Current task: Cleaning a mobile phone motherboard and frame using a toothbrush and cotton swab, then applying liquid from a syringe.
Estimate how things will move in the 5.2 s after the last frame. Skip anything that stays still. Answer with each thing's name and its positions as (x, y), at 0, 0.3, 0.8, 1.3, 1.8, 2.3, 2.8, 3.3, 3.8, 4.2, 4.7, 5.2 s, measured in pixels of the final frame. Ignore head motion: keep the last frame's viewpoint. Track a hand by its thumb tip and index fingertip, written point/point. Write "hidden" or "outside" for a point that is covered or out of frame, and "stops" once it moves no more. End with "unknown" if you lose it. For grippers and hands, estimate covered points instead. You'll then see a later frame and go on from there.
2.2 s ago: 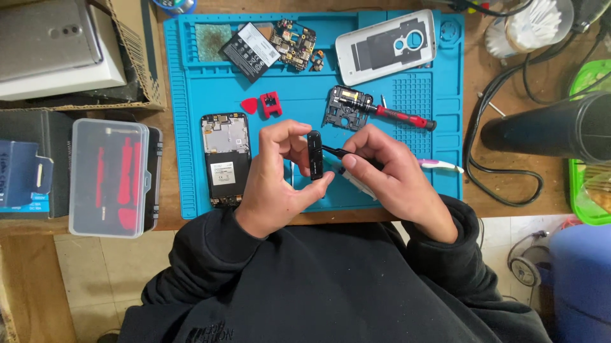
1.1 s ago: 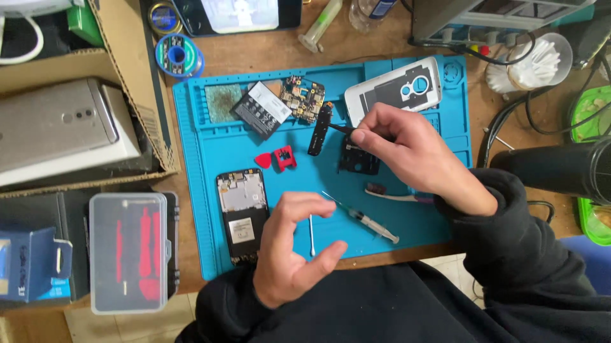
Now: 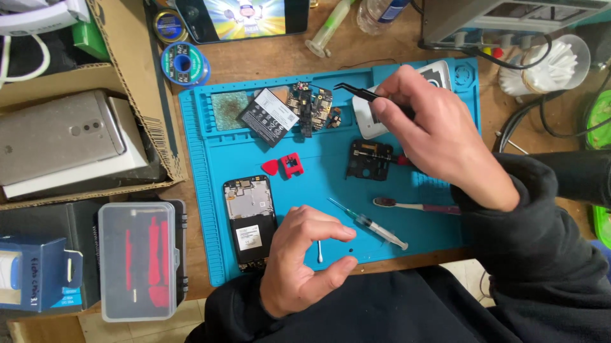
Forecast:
black curved tweezers: (372, 97) (420, 156) (423, 194) (423, 194) (423, 194) (424, 192) (421, 181) (416, 181) (418, 191) (429, 203) (422, 224) (406, 177)
red and black screwdriver: (398, 159) (398, 159) (398, 159) (429, 158) (440, 160) (435, 160) stops
black phone frame with orange ribbon: (369, 160) (369, 160) (369, 160) (369, 160) (369, 160) (369, 160) (369, 160) (369, 160) (369, 189) (370, 214) (368, 256) (284, 244)
left hand: (354, 255)/(349, 236) (358, 253)/(351, 234) (363, 208)/(356, 175) (357, 183)/(365, 144) (354, 180)/(368, 151) (349, 182)/(361, 143) (359, 200)/(324, 153) (358, 214)/(327, 165) (356, 217)/(334, 173) (381, 262)/(362, 173) (386, 307)/(388, 225) (312, 295)/(287, 215)
right hand: (378, 103)/(387, 107) (413, 166)/(419, 158) (441, 179)/(455, 159) (456, 186)/(470, 178) (452, 194)/(469, 190) (424, 196)/(435, 184) (419, 184)/(435, 179) (412, 184)/(408, 172) (418, 197)/(426, 184) (425, 213)/(438, 196) (417, 237)/(426, 224) (400, 196)/(413, 184)

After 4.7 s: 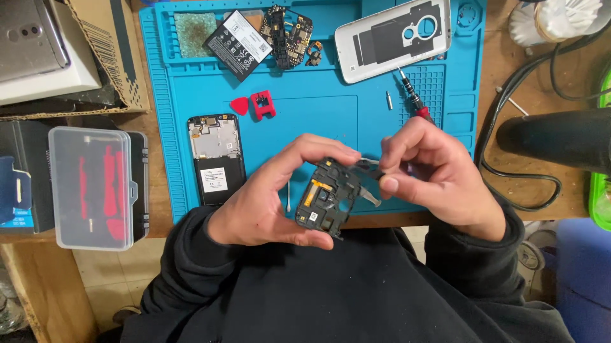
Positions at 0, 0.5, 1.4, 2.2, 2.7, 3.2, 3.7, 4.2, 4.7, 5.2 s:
black curved tweezers: (393, 171) (388, 125) (399, 127) stops
black phone frame with orange ribbon: (327, 198) (232, 171) (244, 176) (276, 190) (300, 199) (310, 198) (306, 196) (303, 197) (315, 203) (321, 207)
white cotton swab: (288, 195) (288, 195) hidden hidden (366, 199) (371, 195) (375, 191) (404, 168) (371, 203) (348, 214)
left hand: (329, 243)/(348, 161) (242, 218)/(224, 131) (241, 231)/(235, 137) (284, 244)/(276, 148) (311, 254)/(311, 157) (322, 245)/(321, 156) (318, 243)/(319, 155) (317, 246)/(317, 156) (326, 251)/(322, 162) (332, 254)/(329, 169)
right hand: (383, 181)/(395, 168) (376, 143)/(391, 130) (274, 209)/(287, 214) (349, 197)/(374, 211) (351, 203)/(350, 194) (345, 203)/(360, 215) (368, 197)/(342, 214) (420, 143)/(385, 178) (348, 209)/(361, 205) (338, 213)/(344, 207)

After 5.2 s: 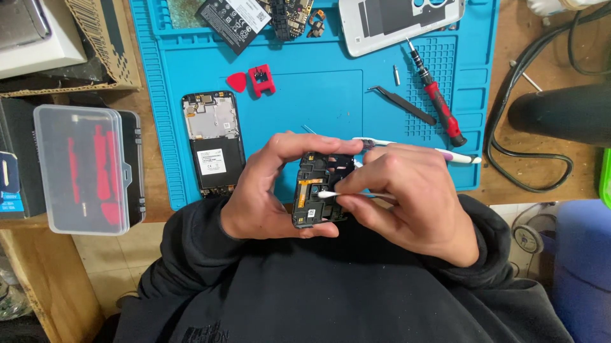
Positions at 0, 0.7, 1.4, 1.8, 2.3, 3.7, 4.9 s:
black phone frame with orange ribbon: (323, 189) (325, 189) (324, 188) (327, 189) (325, 190) (323, 193) (336, 180)
white cotton swab: (351, 195) (338, 189) (333, 187) (332, 190) (344, 192) (334, 192) (355, 179)
left hand: (336, 236)/(332, 147) (342, 234)/(341, 149) (340, 235)/(335, 150) (343, 232)/(336, 151) (342, 238)/(331, 156) (339, 240)/(336, 149) (342, 201)/(343, 137)
right hand: (342, 194)/(347, 188) (343, 188)/(351, 187) (344, 181)/(353, 183) (345, 184)/(351, 191) (354, 193)/(353, 194) (340, 188)/(346, 186) (363, 178)/(368, 176)

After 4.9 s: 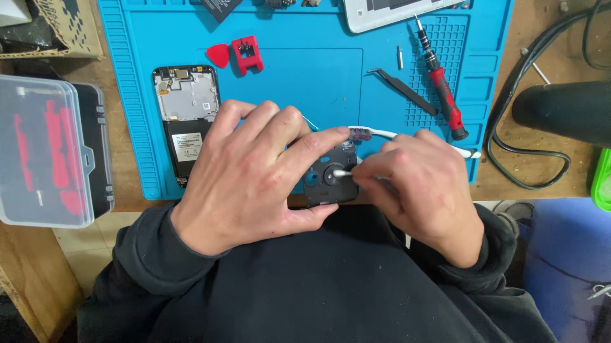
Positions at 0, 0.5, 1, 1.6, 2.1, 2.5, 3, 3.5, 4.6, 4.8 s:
black phone frame with orange ribbon: (330, 175) (331, 175) (330, 175) (325, 168) (324, 168) (318, 161) (292, 151) (273, 168) (286, 189) (301, 187)
white cotton swab: (351, 174) (345, 179) (340, 183) (355, 178) (341, 160) (341, 169) (412, 118) hidden (259, 161) (259, 161)
clear syringe with green needle hub: (356, 158) (356, 158) (356, 158) (356, 158) (356, 158) (356, 158) (356, 158) hidden (414, 158) (377, 169)
left hand: (336, 199)/(341, 128) (334, 201)/(340, 131) (336, 202)/(340, 130) (328, 192)/(333, 120) (326, 192)/(332, 125) (323, 183)/(327, 115) (299, 202)/(291, 94) (290, 208)/(269, 118) (300, 234)/(278, 149) (311, 228)/(296, 143)
right hand: (359, 173)/(365, 172) (352, 180)/(359, 180) (349, 183)/(353, 183) (355, 173)/(367, 180) (348, 154)/(360, 162) (350, 164)/(361, 170) (417, 122)/(409, 113) (309, 143)/(308, 155) (394, 174)/(400, 150) (360, 182)/(361, 182)

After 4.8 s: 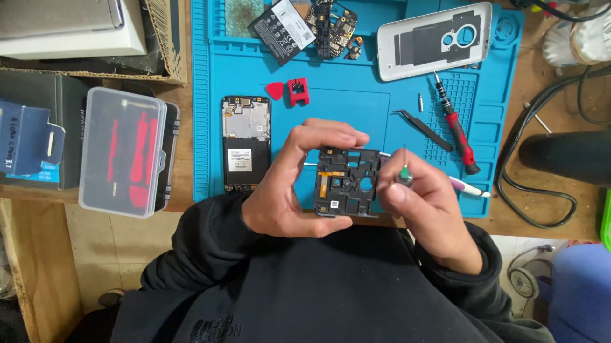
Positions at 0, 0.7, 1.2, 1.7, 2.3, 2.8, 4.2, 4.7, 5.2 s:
black phone frame with orange ribbon: (347, 182) (355, 174) (348, 164) (348, 179) (353, 183) (354, 185) (357, 187) stops
clear syringe with green needle hub: (405, 177) (406, 167) (441, 192) (426, 203) (439, 213) (439, 211) (468, 211) (478, 209) (440, 208)
left hand: (350, 218)/(347, 147) (355, 221)/(350, 136) (354, 206)/(340, 127) (350, 229)/(340, 140) (356, 236)/(345, 147) (356, 237)/(345, 148) (357, 237)/(351, 152) (357, 237)/(352, 153) (358, 241)/(356, 154)
right hand: (390, 188)/(388, 192) (387, 175)/(393, 183) (446, 202)/(432, 173) (428, 217)/(454, 199) (456, 226)/(480, 204) (456, 225)/(483, 205) (486, 218)/(514, 203) (501, 213)/(522, 206) (458, 218)/(479, 201)

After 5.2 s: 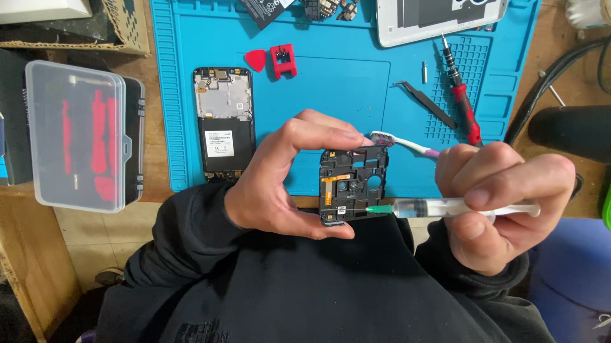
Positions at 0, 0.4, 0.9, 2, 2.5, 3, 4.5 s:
clear syringe with green needle hub: (447, 207) (448, 210) (465, 193) (478, 199) (479, 197) (470, 190) (480, 186)
left hand: (351, 241)/(348, 142) (349, 240)/(347, 145) (347, 244)/(347, 147) (350, 245)/(354, 153) (353, 244)/(355, 151) (353, 242)/(354, 149) (354, 241)/(359, 146)
right hand: (467, 218)/(490, 196) (467, 223)/(492, 199) (486, 193)/(513, 188) (504, 200)/(523, 195) (506, 200)/(526, 195) (497, 193)/(522, 183) (506, 189)/(536, 185)

